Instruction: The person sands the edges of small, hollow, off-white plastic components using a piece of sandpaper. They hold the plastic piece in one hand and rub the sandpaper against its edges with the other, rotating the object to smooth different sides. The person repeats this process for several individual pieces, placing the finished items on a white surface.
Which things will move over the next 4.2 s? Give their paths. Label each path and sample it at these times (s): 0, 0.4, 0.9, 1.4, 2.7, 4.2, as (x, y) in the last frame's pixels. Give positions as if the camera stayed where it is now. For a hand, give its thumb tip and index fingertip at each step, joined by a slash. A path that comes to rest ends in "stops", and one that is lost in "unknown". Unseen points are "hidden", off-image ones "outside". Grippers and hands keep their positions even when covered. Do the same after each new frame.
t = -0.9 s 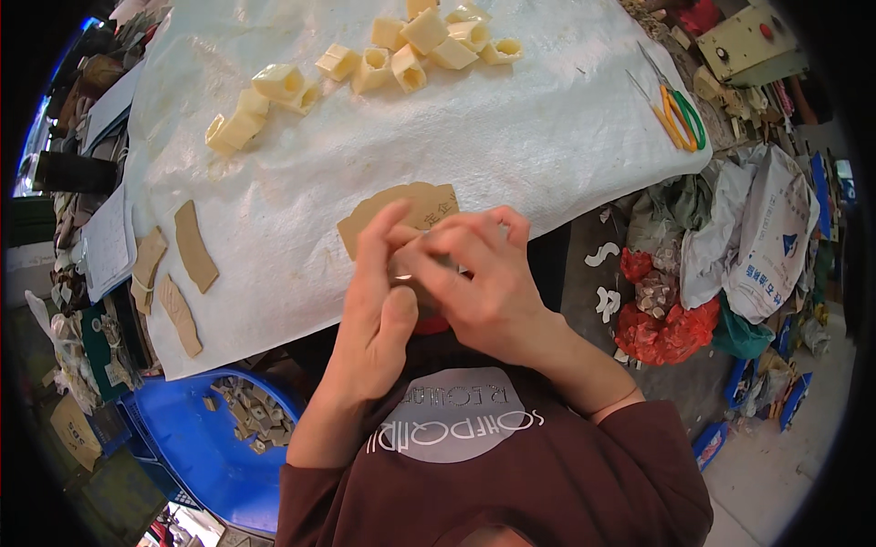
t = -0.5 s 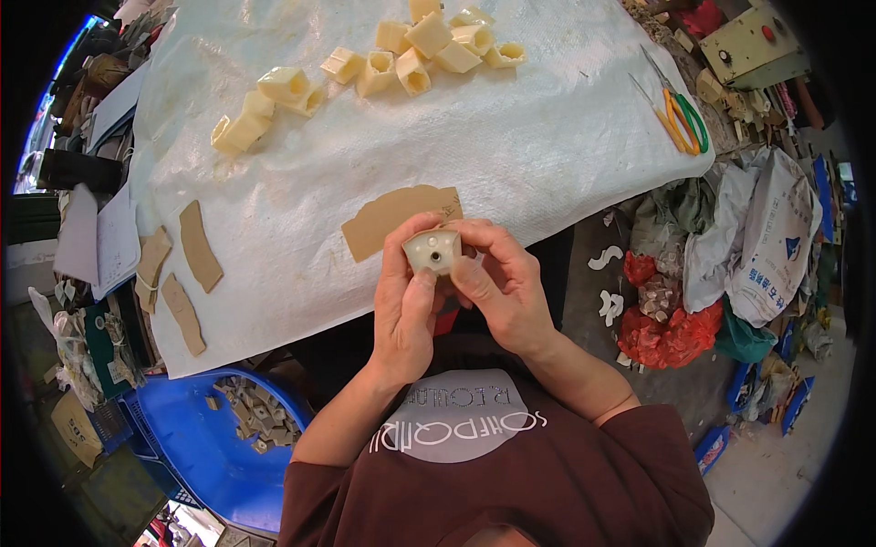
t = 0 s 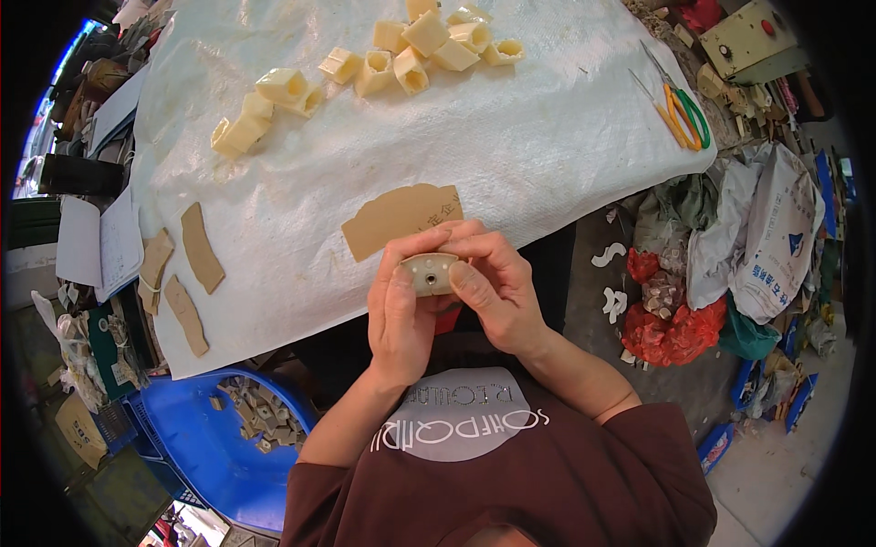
small off-white plastic component: (430, 275) (435, 263) (462, 309) (456, 290) (449, 285) hidden
brown sandpaper piece with scalloped edge: (401, 220) (401, 220) (401, 220) (401, 220) (401, 220) (420, 206)
left hand: (394, 270)/(438, 232) (422, 270)/(434, 233) (447, 312)/(465, 278) (446, 288)/(463, 260) (429, 270)/(453, 240) (263, 144)/(241, 114)
right hand: (452, 278)/(445, 257) (459, 269)/(451, 242) (453, 268)/(449, 291) (465, 258)/(428, 259) (465, 263)/(417, 250) (417, 196)/(420, 184)

